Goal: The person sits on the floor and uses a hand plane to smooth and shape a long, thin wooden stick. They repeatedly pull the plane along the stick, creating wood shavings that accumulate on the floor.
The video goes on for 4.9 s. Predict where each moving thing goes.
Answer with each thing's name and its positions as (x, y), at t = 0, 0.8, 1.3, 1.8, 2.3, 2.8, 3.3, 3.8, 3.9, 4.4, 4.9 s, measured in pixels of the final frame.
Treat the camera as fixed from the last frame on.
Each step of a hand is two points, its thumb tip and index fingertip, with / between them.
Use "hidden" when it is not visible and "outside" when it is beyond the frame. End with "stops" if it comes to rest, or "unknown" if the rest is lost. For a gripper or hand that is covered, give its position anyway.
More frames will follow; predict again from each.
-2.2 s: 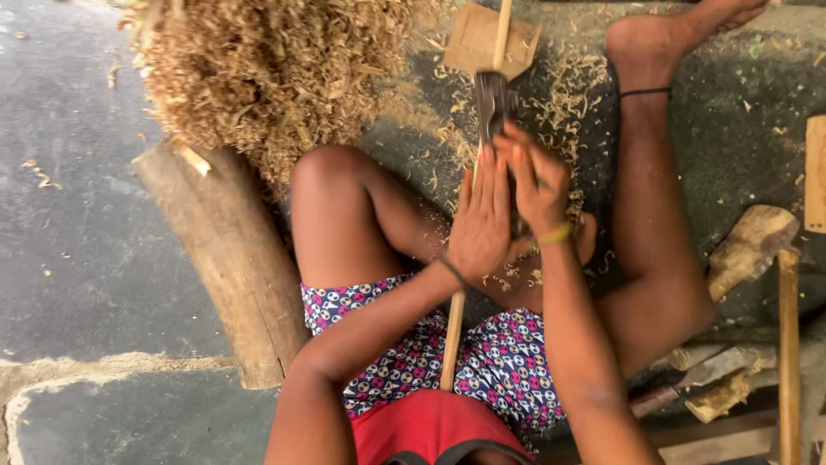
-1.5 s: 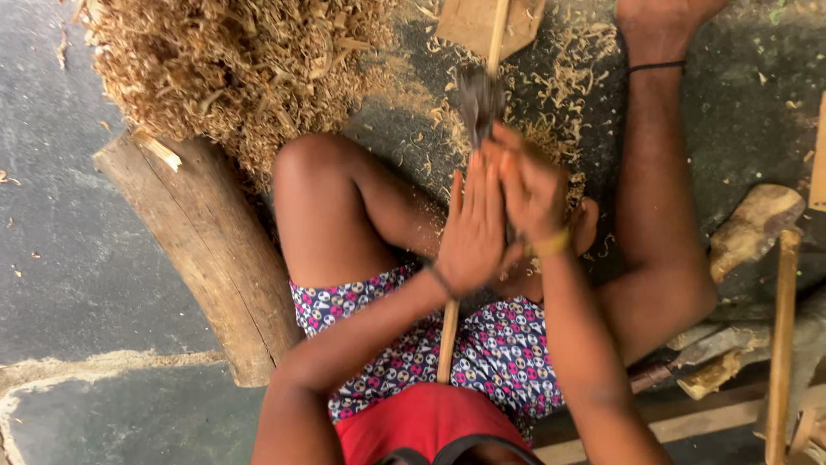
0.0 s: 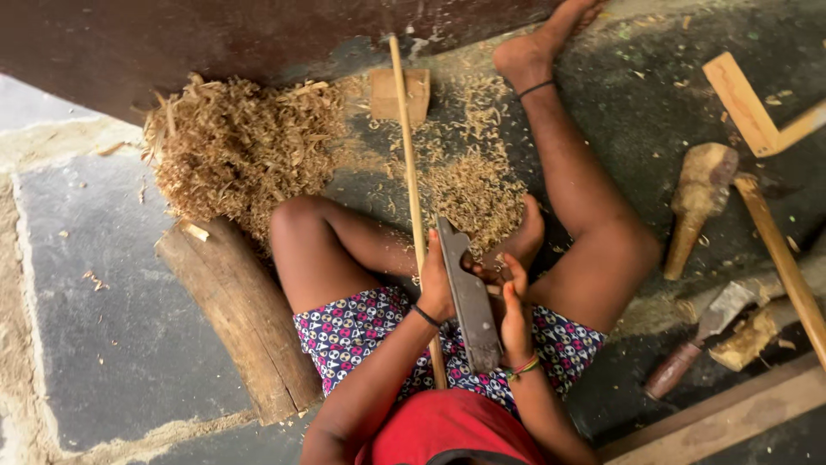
metal hand plane: (471, 294) (486, 283) (495, 272) (488, 274) (475, 278) (478, 278) (465, 281) (433, 260) stops
long thin wooden stick: (416, 213) (416, 213) (406, 216) (416, 216) (417, 214) (419, 210) (414, 194) stops
left hand: (428, 233)/(462, 244) (480, 226)/(473, 220) (446, 144)/(421, 122) (413, 236)/(415, 226) (421, 236)/(424, 241) (425, 234)/(425, 242) (386, 214)/(385, 202) (430, 240)/(412, 199) (428, 240)/(413, 206) (427, 233)/(422, 213) (432, 235)/(422, 213)
right hand: (509, 281)/(499, 258) (498, 313)/(466, 312) (498, 297)/(475, 291) (486, 297)/(469, 298) (476, 301)/(464, 299) (474, 301)/(468, 297) (462, 308)/(467, 296) (434, 294)/(446, 276) (434, 300)/(449, 269) (429, 300)/(448, 267) (441, 302)/(457, 276)

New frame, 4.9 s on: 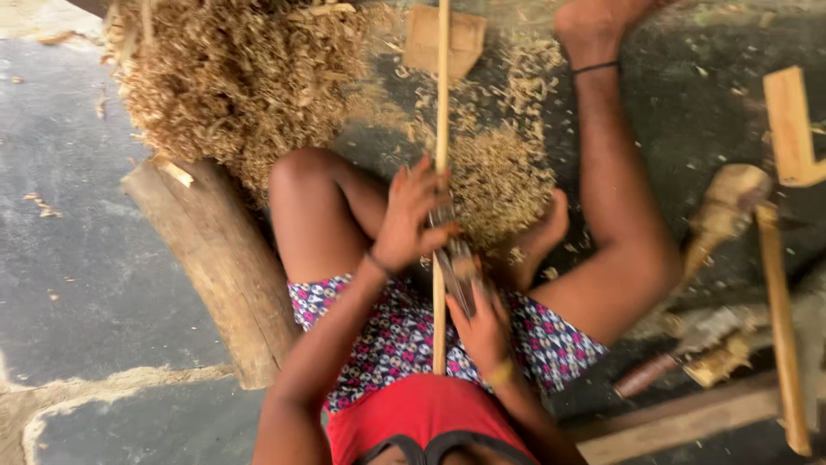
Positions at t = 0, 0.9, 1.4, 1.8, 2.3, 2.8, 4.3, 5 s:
metal hand plane: (454, 258) (462, 209) (455, 218) (465, 132) (462, 291) (468, 166) (461, 238) (460, 241)
left hand: (456, 227)/(449, 200) (459, 170)/(452, 152) (445, 176)/(437, 144) (458, 93)/(452, 64) (456, 243)/(451, 223) (471, 117)/(465, 97) (444, 198)/(441, 174) (443, 195)/(443, 169)
right hand: (452, 297)/(473, 272) (459, 248)/(477, 225) (458, 250)/(469, 230) (463, 178)/(478, 149) (458, 312)/(471, 287) (461, 199)/(479, 173) (462, 265)/(472, 240) (461, 267)/(471, 237)

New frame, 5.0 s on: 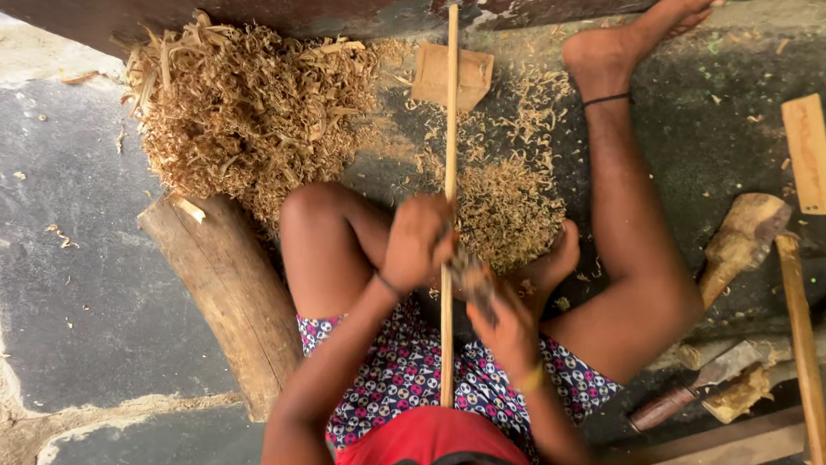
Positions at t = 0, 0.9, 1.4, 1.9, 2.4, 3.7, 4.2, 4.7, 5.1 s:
metal hand plane: (469, 274) (470, 253) (473, 225) (468, 270) (475, 204) (479, 170) (466, 222) (477, 212) (464, 255)
left hand: (452, 227)/(452, 202) (463, 204)/(460, 178) (461, 177)/(458, 165) (462, 220)/(459, 203) (464, 149)/(466, 139) (475, 121)/(474, 111) (457, 170)/(457, 161) (479, 157)/(473, 155) (454, 206)/(452, 198)
right hand: (470, 299)/(480, 269) (466, 285)/(478, 263) (472, 254)/(484, 227) (465, 300)/(479, 285) (470, 231)/(482, 206) (474, 208)/(488, 185) (468, 250)/(476, 233) (474, 248)/(485, 227) (466, 281)/(476, 256)

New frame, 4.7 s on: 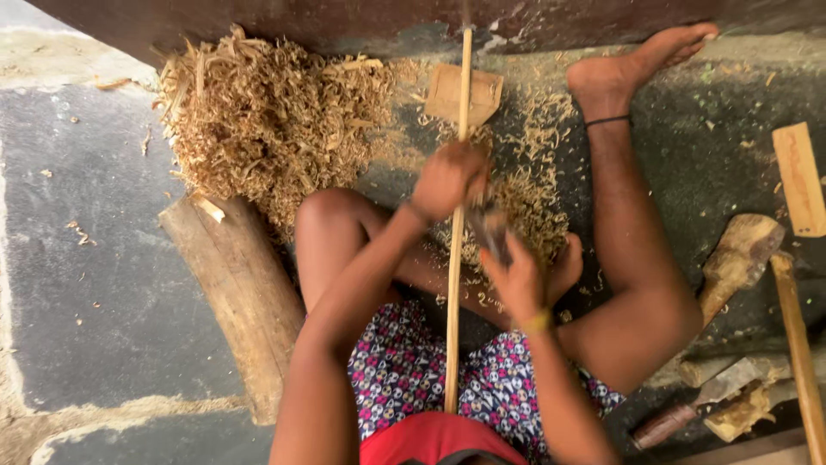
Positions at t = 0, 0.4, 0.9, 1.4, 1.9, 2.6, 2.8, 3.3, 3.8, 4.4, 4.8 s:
metal hand plane: (485, 220) (473, 258) (483, 162) (475, 233) (486, 140) (490, 127) (480, 103) (517, 262) (511, 280) (530, 309) (560, 314)
long thin wooden stick: (457, 225) (457, 225) (457, 225) (457, 225) (457, 225) (457, 225) (457, 225) (457, 225) (458, 238) (465, 241) (465, 241)
left hand: (488, 167)/(482, 166) (465, 212)/(463, 204) (474, 118)/(475, 115) (465, 183)/(466, 175) (473, 91)/(474, 91) (475, 79)/(474, 78) (476, 56)/(472, 42) (457, 144)/(453, 117) (472, 194)/(457, 191) (524, 242)/(532, 232) (543, 261)/(549, 254)
right hand: (482, 253)/(493, 234) (475, 283)/(485, 260) (479, 198)/(490, 174) (478, 260)/(487, 241) (483, 176)/(494, 153) (486, 160)/(493, 142) (482, 134)/(494, 108) (520, 285)/(541, 261) (518, 311)/(526, 283) (559, 346)/(509, 329) (584, 346)/(527, 335)

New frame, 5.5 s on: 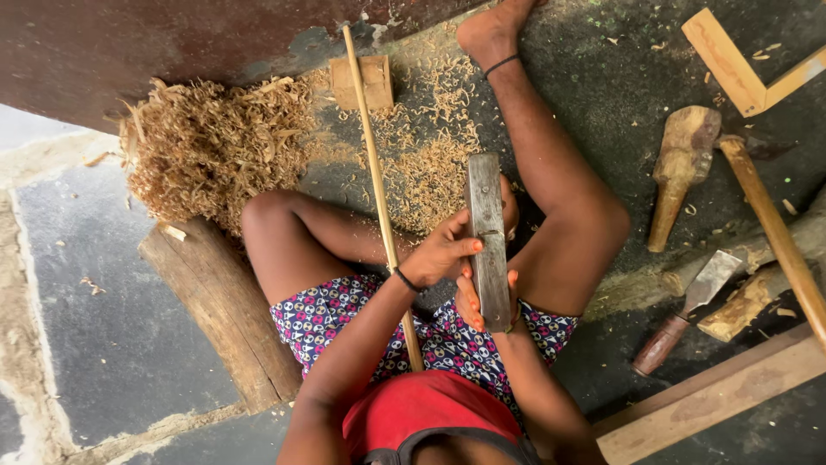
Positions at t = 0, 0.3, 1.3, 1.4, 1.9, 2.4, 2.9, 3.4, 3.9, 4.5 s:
metal hand plane: (489, 243) (485, 247) (480, 249) (482, 243) (469, 237) (462, 240) (454, 232) (436, 237) (444, 239) (400, 259)
long thin wooden stick: (379, 200) (379, 200) (379, 200) (379, 200) (379, 200) (379, 200) (379, 200) (389, 199) (396, 190) (394, 192)
left hand: (479, 244)/(490, 220) (467, 242)/(486, 232) (461, 241)/(477, 231) (465, 235)/(468, 220) (489, 262)/(486, 231) (475, 264)/(476, 219) (403, 239)/(363, 208) (408, 246)/(406, 243) (404, 241)/(407, 245) (409, 223)/(401, 210)
right hand: (519, 275)/(468, 276) (517, 278)/(467, 279) (508, 280)/(462, 279) (504, 277)/(461, 273) (486, 267)/(449, 259) (483, 267)/(448, 265) (457, 267)/(445, 256) (432, 271)/(435, 256) (437, 270)/(441, 255) (408, 292)/(429, 263)

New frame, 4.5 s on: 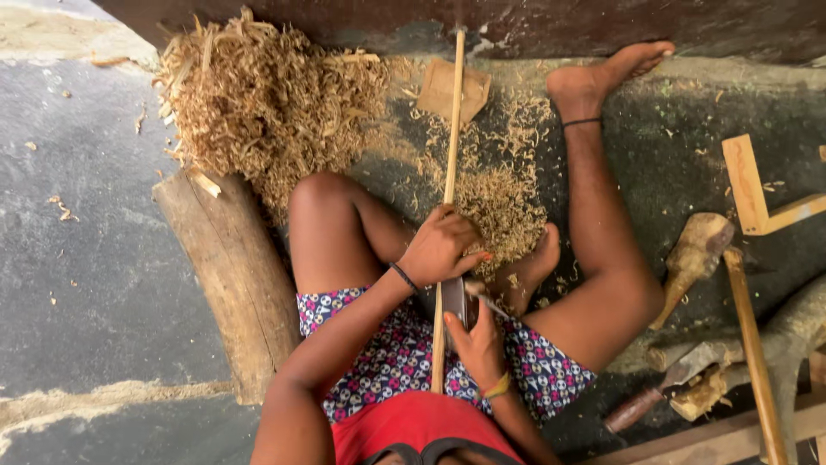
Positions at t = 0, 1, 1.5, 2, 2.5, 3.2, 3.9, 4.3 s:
metal hand plane: (456, 284) (460, 283) (454, 230) (458, 314) (464, 186) (466, 201) (453, 281) (471, 141)
left hand: (489, 257)/(479, 240) (481, 244)/(471, 241) (477, 190)/(473, 191) (480, 272)/(466, 269) (491, 148)/(480, 149) (474, 165)/(471, 163) (462, 243)/(445, 241) (485, 93)/(474, 98)
right hand: (448, 316)/(473, 292) (448, 308)/(463, 300) (450, 259)/(470, 252) (448, 337)/(464, 328) (456, 214)/(481, 201) (458, 228)/(469, 214) (449, 306)/(470, 268) (468, 171)/(480, 159)

